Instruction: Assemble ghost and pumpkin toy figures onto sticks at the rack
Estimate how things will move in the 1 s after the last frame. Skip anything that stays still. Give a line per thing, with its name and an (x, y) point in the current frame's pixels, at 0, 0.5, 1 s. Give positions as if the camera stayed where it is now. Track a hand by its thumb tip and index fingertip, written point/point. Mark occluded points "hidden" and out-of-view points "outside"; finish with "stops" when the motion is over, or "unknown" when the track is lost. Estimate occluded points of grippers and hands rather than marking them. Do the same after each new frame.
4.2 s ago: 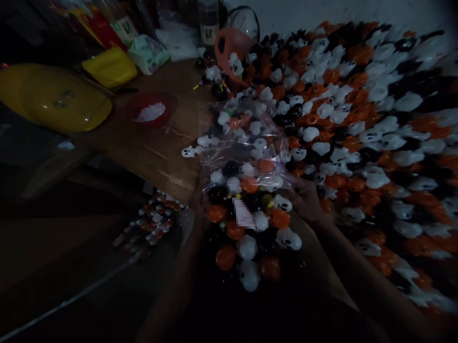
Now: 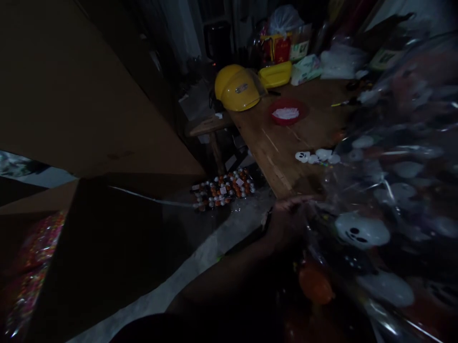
clear plastic bag: (394, 191) (382, 215) (375, 224)
bundle of ghost and pumpkin toy sticks: (365, 272) (365, 272) (347, 280)
left hand: (319, 206)/(321, 202) (302, 247)/(311, 246) (290, 233)/(291, 230)

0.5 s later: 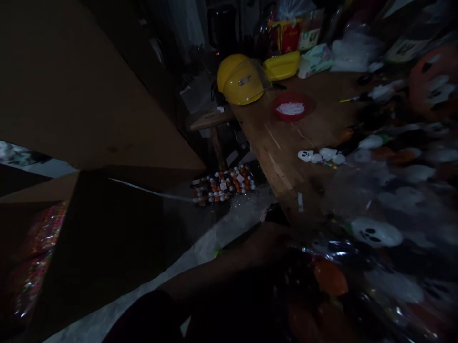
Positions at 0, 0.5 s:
clear plastic bag: (390, 224) (381, 232)
bundle of ghost and pumpkin toy sticks: (365, 281) (346, 288)
left hand: (302, 251)/(311, 251) (290, 235)/(291, 232)

